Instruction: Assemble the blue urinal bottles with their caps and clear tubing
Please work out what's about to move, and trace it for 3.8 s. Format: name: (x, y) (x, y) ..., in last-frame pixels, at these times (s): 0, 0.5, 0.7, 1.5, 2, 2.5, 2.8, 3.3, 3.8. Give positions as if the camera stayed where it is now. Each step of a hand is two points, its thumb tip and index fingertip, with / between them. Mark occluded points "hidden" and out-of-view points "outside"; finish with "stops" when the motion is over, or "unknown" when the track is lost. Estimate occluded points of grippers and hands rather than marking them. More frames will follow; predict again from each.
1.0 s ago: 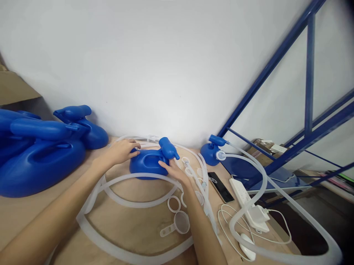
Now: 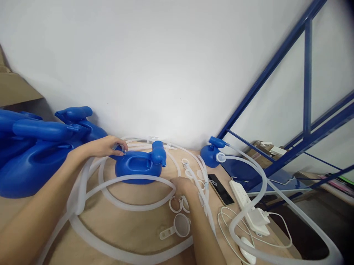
blue urinal bottle: (138, 167) (146, 166) (149, 165) (146, 178) (145, 178) (142, 176) (158, 173) stops
blue funnel cup with handle: (159, 153) (159, 153) (159, 153) (159, 153) (159, 153) (154, 150) (164, 135) (152, 132) (165, 159)
white plastic ring: (175, 204) (178, 191) (173, 182) (178, 181) hidden hidden hidden (180, 155) (181, 156)
long clear corrugated tube: (138, 177) (149, 171) (158, 167) (162, 162) (159, 163) stops
left hand: (125, 153)/(127, 152) (152, 156)/(153, 138) (153, 159)/(152, 144) (157, 158)/(145, 160) (156, 159)/(144, 159) (154, 158)/(144, 159) (153, 148)/(151, 145) (151, 141)/(138, 118) (158, 169)/(160, 146)
right hand: (179, 203)/(171, 189) (176, 190)/(170, 175) (175, 181)/(169, 174) (174, 182)/(169, 164) (180, 156)/(177, 155) (158, 156)/(159, 155) (172, 143)/(169, 141) (169, 156)/(172, 146) (176, 159)/(176, 146)

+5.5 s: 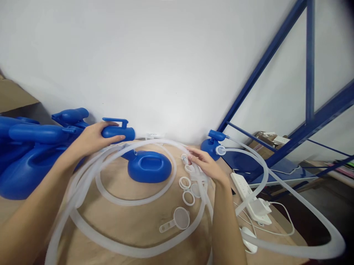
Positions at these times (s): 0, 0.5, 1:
blue funnel cup with handle: (117, 133) (109, 137) (111, 135)
long clear corrugated tube: (160, 141) (156, 134) (154, 152)
left hand: (125, 136)/(119, 126) (116, 132)/(110, 129) (119, 133)/(111, 123)
right hand: (187, 155)/(181, 150) (186, 148)/(180, 141) (186, 166)/(185, 167)

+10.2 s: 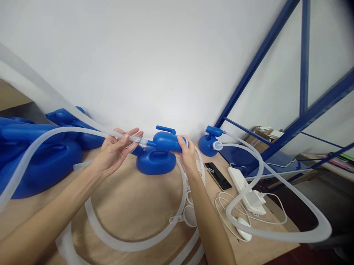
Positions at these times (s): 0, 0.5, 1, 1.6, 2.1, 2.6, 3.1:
blue funnel cup with handle: (167, 142) (163, 143) (167, 143) (165, 149) (167, 149) (166, 145) (165, 140)
long clear corrugated tube: (64, 130) (59, 128) (57, 129) (50, 133) (53, 133) (59, 129) (81, 129)
left hand: (133, 134)/(123, 136) (138, 142)/(121, 141) (144, 143)/(139, 144) (145, 158)/(144, 153) (147, 160)/(144, 162) (144, 148)/(148, 150) (142, 145)/(138, 159)

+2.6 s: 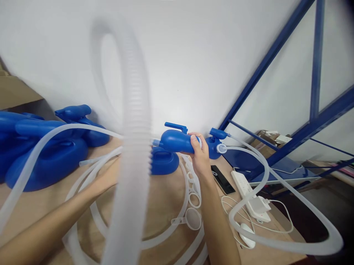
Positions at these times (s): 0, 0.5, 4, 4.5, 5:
blue funnel cup with handle: (171, 146) (170, 141) hidden (152, 136) (166, 151)
white plastic ring: (194, 145) (193, 144) hidden (160, 119) (184, 143)
long clear corrugated tube: (69, 127) (90, 127) hidden (91, 202) (100, 186)
clear cap with strap: hidden hidden (201, 153) (199, 150) (194, 137)
left hand: (149, 148)/(152, 150) (147, 145)/(143, 159) unknown

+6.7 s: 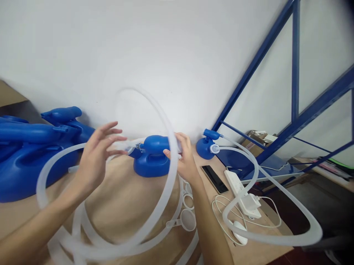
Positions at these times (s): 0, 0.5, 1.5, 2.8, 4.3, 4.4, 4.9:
blue funnel cup with handle: (158, 145) (149, 151) (148, 157) (144, 158) (144, 160) stops
long clear corrugated tube: (160, 206) (136, 202) (83, 144) (65, 157) (56, 163) (56, 166) (56, 170)
clear cap with strap: (179, 146) (167, 146) (164, 153) (164, 155) (162, 148) (163, 149) (158, 150)
left hand: (119, 138)/(120, 129) (139, 160)/(134, 160) (142, 166)/(147, 141) (147, 169)/(130, 125) (145, 168)/(137, 143) (146, 168)/(136, 143) (142, 165)/(135, 144)
right hand: (166, 149)/(168, 132) (156, 154)/(157, 136) (149, 155)/(158, 142) (159, 159)/(157, 139) (159, 150)/(155, 147) (159, 151)/(154, 149) (156, 158)/(149, 151)

